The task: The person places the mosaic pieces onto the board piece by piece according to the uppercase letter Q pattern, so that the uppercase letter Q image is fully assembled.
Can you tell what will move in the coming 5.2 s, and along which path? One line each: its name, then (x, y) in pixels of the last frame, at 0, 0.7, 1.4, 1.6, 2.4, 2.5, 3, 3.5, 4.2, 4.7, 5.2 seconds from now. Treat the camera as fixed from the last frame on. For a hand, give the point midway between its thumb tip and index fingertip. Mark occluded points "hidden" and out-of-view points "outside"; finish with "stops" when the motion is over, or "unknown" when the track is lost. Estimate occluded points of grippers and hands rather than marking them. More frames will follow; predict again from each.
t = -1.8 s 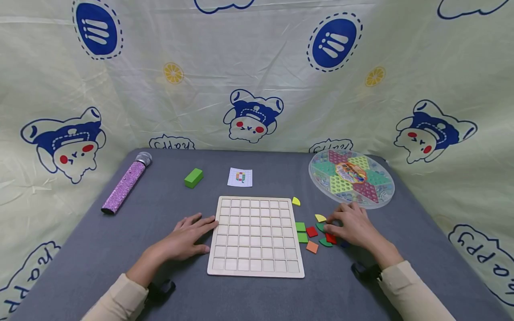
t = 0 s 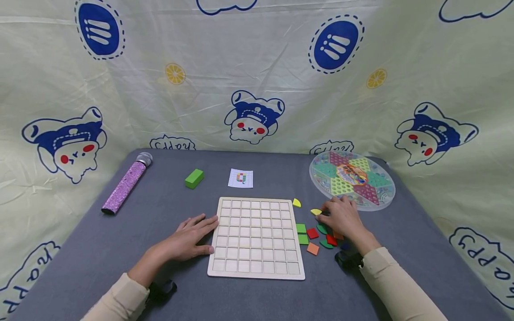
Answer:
yellow quarter-circle mosaic piece: (316, 211) (316, 211) (301, 204) (295, 203) (262, 205) (258, 205) (248, 207) (246, 211) stops
right hand: (327, 214) (327, 212) (311, 205) (303, 204) (271, 206) (268, 206) (259, 207) (258, 211) (256, 213) (257, 213) (265, 207)

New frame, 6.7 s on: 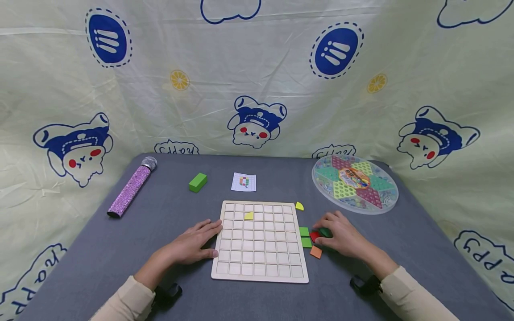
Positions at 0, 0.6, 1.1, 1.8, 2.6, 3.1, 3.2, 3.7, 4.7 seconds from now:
red square mosaic piece: (315, 236) (315, 237) (315, 237) (315, 235) (292, 218) (271, 211) (269, 211) (262, 211) (260, 215)
right hand: (321, 234) (324, 236) (325, 236) (325, 234) (303, 219) (283, 213) (281, 212) (273, 212) (270, 215)

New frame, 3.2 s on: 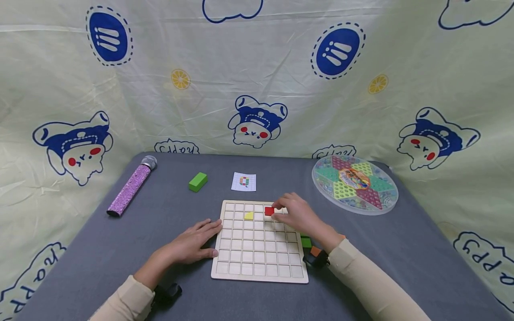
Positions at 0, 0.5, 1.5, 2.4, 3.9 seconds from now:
red square mosaic piece: (269, 211) (262, 211) (260, 214) stops
right hand: (281, 212) (273, 212) (270, 215) (269, 216) (304, 202)

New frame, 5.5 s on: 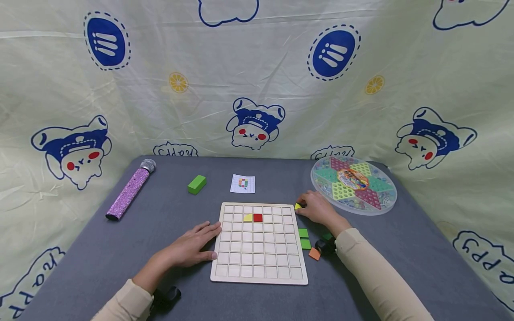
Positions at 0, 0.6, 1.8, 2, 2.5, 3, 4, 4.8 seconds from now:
yellow quarter-circle mosaic piece: (297, 207) (298, 208) (301, 210) (300, 211) (292, 210) (277, 213) (268, 214) (267, 216)
right hand: (305, 206) (305, 208) (307, 210) (306, 211) (298, 211) (283, 214) (274, 214) (274, 217)

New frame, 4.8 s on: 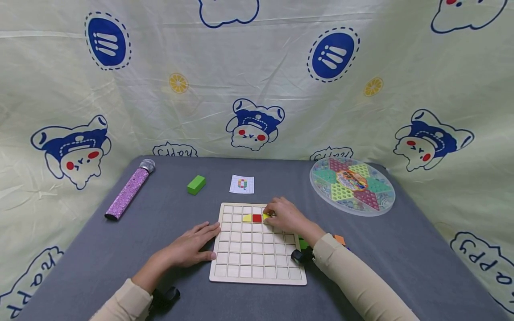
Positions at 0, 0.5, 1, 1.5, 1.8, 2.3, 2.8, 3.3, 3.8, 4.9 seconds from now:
right hand: (273, 217) (272, 218) (273, 217) (278, 212) (284, 211) (300, 216) (308, 224) (314, 230) stops

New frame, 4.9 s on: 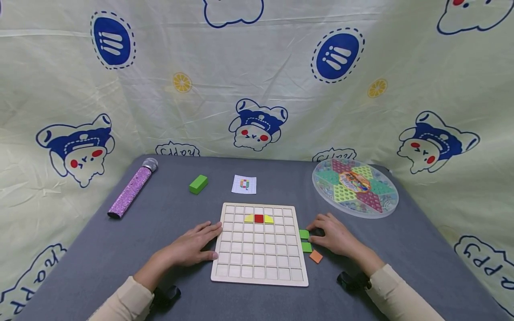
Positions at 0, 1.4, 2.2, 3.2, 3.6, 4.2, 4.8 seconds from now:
light green square mosaic piece: (304, 234) (288, 222) (271, 222) (269, 227) stops
right hand: (315, 233) (300, 223) (283, 222) (281, 227) (281, 227) (281, 226) (292, 219)

